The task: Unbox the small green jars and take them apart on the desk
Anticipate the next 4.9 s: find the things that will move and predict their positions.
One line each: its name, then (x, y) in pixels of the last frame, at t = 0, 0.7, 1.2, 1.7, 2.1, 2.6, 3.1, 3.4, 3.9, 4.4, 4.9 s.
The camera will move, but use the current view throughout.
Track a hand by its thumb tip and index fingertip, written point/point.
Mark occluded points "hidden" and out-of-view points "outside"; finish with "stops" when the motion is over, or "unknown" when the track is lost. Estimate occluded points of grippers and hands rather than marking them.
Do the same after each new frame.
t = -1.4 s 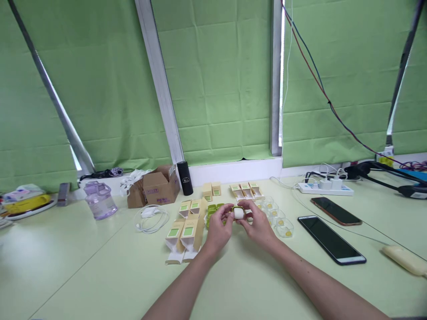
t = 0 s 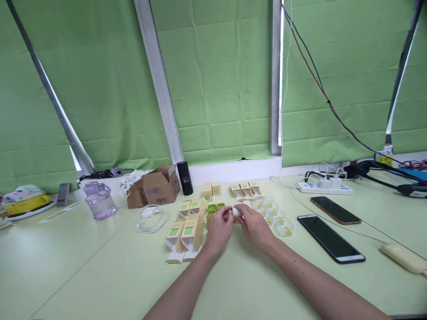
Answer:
green jar shell: hidden (233, 211) (233, 211) (229, 206) (228, 205) (226, 205) (226, 204) (226, 205) stops
white inner jar cup: (237, 212) (240, 210) (243, 206) (248, 203) (250, 199) (251, 201) (249, 211) (252, 217) (252, 220) (253, 218) (249, 211)
left hand: (231, 212)/(235, 210) (238, 214)/(234, 206) (235, 211)/(232, 206) (231, 208)/(227, 199) (230, 208)/(224, 198) (228, 207)/(222, 198) (228, 207)/(223, 198) (228, 207)/(223, 198) (229, 207)/(223, 198) stops
right hand: (239, 215)/(233, 211) (239, 212)/(235, 207) (244, 205)/(241, 203) (251, 199)/(244, 200) (253, 197)/(251, 194) (246, 204)/(246, 194) (253, 216)/(247, 207) (263, 221)/(250, 216) (262, 224)/(253, 221) (263, 222)/(252, 215) (247, 215)/(242, 205)

